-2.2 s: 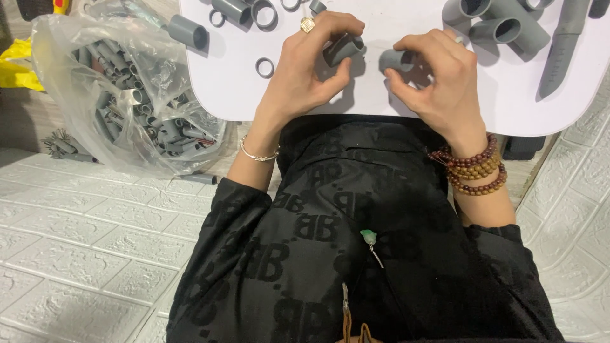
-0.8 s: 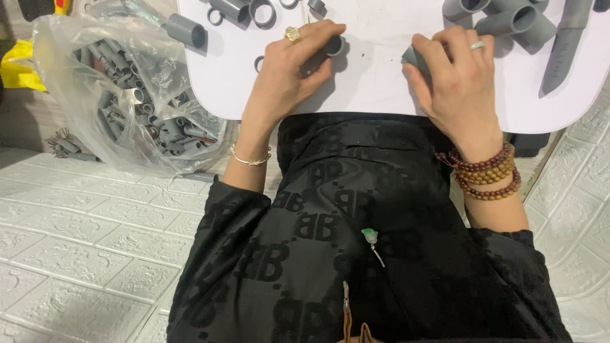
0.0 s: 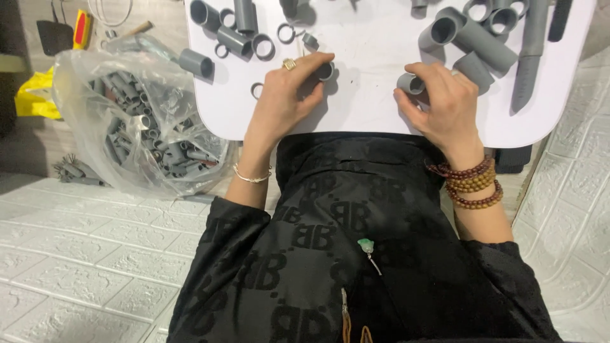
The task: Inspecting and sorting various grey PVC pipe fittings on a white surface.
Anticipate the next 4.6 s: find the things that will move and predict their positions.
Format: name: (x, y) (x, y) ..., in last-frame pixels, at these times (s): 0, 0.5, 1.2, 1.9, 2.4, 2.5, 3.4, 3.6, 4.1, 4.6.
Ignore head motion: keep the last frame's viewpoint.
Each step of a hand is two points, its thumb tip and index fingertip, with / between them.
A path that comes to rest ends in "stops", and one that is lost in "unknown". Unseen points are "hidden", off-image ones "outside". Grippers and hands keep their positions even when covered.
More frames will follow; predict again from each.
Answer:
short grey PVC pipe piece: (323, 72) (346, 76) (346, 76) (347, 76) (331, 78) (332, 81) (336, 72) (336, 70) (337, 75) (339, 77)
left hand: (322, 85)/(333, 56) (335, 87)/(350, 47) (292, 58)/(286, 30) (348, 87)/(351, 56) (333, 91)/(335, 58) (335, 91)/(336, 59) (338, 84)/(341, 50) (339, 83)/(341, 50) (341, 87)/(341, 59) (344, 91)/(337, 68)
right hand: (397, 85)/(408, 71) (399, 87)/(412, 55) (400, 85)/(409, 57) (394, 92)/(403, 66) (393, 95)/(409, 60) (393, 95)/(407, 58) (392, 93)/(406, 59) (393, 92)/(405, 60) (395, 91)/(411, 58) (401, 87)/(406, 60)

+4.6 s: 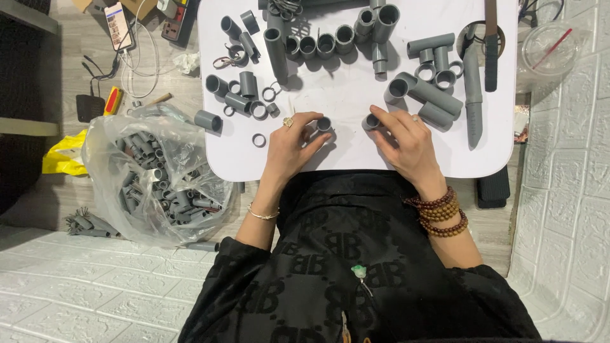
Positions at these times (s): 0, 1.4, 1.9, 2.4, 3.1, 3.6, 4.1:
short grey PVC pipe piece: (323, 125) (326, 125) (325, 126) (319, 126) (333, 126) (340, 122) (340, 121)
short grey PVC pipe piece: (371, 123) (375, 125) (377, 123) (380, 124) (359, 123) (354, 126) (350, 128)
left hand: (328, 135)/(321, 118) (327, 133)/(328, 115) (324, 133)/(326, 116) (322, 134)/(320, 114) (334, 131)/(331, 115) (340, 128)/(338, 111) (339, 126)/(340, 109)
right hand: (372, 129)/(372, 108) (368, 131)/(374, 107) (368, 130)/(374, 107) (373, 130)/(381, 113) (355, 129)/(360, 113) (352, 130)/(358, 114) (353, 130)/(354, 118)

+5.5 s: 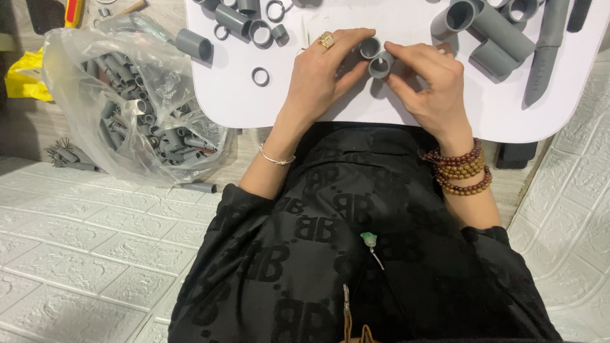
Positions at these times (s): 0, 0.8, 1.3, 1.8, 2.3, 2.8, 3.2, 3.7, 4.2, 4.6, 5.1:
short grey PVC pipe piece: (369, 50) (368, 49) (368, 49) (369, 49) (370, 50) (370, 50) (369, 51) (360, 49) stops
short grey PVC pipe piece: (381, 65) (392, 49) (393, 48) (392, 49) (393, 50) (394, 56) (405, 57) (392, 63) (384, 66) stops
left hand: (367, 58)/(370, 34) (368, 57)/(367, 33) (368, 59)/(368, 33) (369, 60)/(368, 34) (371, 60)/(369, 34) (368, 60)/(368, 35) (369, 61)/(367, 36) (369, 61)/(366, 35) (362, 60)/(345, 51) (362, 58)/(360, 36) (366, 58)/(355, 32)
right hand: (383, 70)/(386, 47) (386, 63)/(390, 37) (389, 60)/(407, 17) (383, 63)/(399, 26) (389, 64)/(410, 17) (375, 66)/(406, 43) (391, 65)/(421, 43) (412, 69)/(392, 44) (398, 66)/(396, 50) (398, 66)/(388, 57) (395, 62)/(390, 58)

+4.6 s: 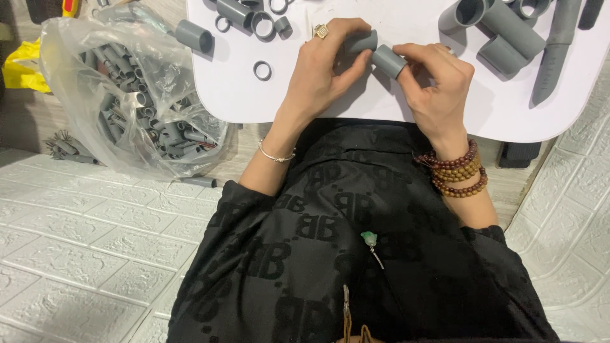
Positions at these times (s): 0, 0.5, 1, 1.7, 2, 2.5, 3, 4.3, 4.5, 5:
short grey PVC pipe piece: (359, 42) (363, 39) (357, 44) (330, 51) (324, 48) (301, 51) (331, 51) (375, 45) (379, 45) (385, 51)
short grey PVC pipe piece: (389, 62) (389, 61) (378, 66) (377, 61) (375, 59) (378, 52) (379, 52) (412, 55) (414, 56) (421, 68)
left hand: (368, 52)/(367, 29) (372, 52)/(361, 25) (354, 59)/(351, 34) (331, 62)/(336, 42) (325, 59)/(327, 28) (300, 61)/(303, 35) (333, 60)/(333, 34) (371, 62)/(366, 41) (376, 62)/(370, 41) (379, 64)/(378, 47)
right hand: (405, 61)/(394, 51) (402, 56)/(396, 52) (394, 60)/(385, 57) (394, 55)/(383, 49) (385, 57)/(379, 53) (384, 49)/(390, 39) (376, 63)/(385, 29) (404, 62)/(407, 34) (405, 65)/(415, 40) (411, 71)/(428, 46)

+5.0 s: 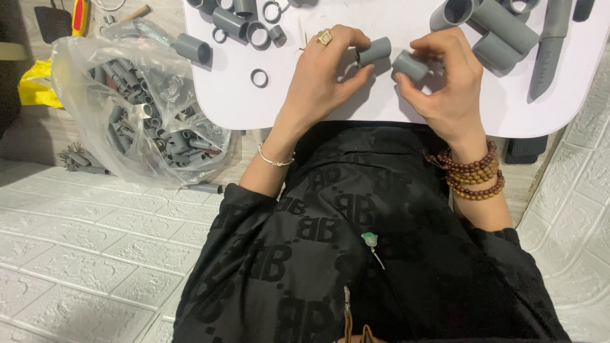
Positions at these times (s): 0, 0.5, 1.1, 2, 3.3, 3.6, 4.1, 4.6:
short grey PVC pipe piece: (374, 51) (377, 59) (327, 63) (338, 58) (350, 65) (349, 67) (356, 69) (378, 73)
short grey PVC pipe piece: (411, 67) (416, 63) (398, 63) (370, 60) (379, 72) (376, 78) (378, 79) (388, 93)
left hand: (369, 65)/(365, 48) (376, 68)/(377, 52) (338, 66)/(333, 54) (338, 69)/(335, 56) (351, 81)/(348, 57) (351, 81)/(349, 58) (355, 84)/(355, 59) (375, 87)/(380, 64)
right hand: (401, 69)/(415, 44) (407, 66)/(415, 45) (390, 67)/(398, 47) (364, 64)/(370, 45) (370, 76)/(375, 55) (369, 82)/(375, 67) (373, 93)/(377, 83) (380, 90)/(384, 90)

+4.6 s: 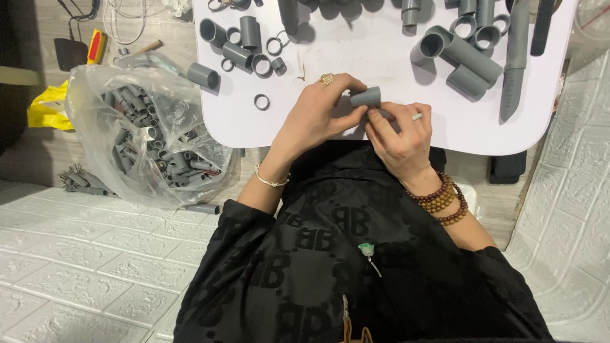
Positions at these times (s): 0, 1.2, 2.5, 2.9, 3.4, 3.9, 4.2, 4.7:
short grey PVC pipe piece: (365, 97) (408, 85) (409, 86) (410, 88) (408, 87) (410, 85) (408, 87) (415, 86)
short grey PVC pipe piece: (374, 113) (385, 107) (386, 94) (380, 98) stops
left hand: (363, 110)/(366, 90) (405, 96)/(405, 80) (410, 94)/(409, 79) (409, 94)/(410, 79) (409, 93)/(418, 73) (409, 105)/(408, 68) (382, 118)/(382, 86) (386, 104)/(380, 87)
right hand: (368, 112)/(371, 112) (392, 121)/(396, 122) (386, 113)/(392, 109) (385, 110)/(388, 114) (397, 108)/(401, 108) (410, 91)/(417, 77) (413, 88)/(412, 70) (422, 89)/(419, 73)

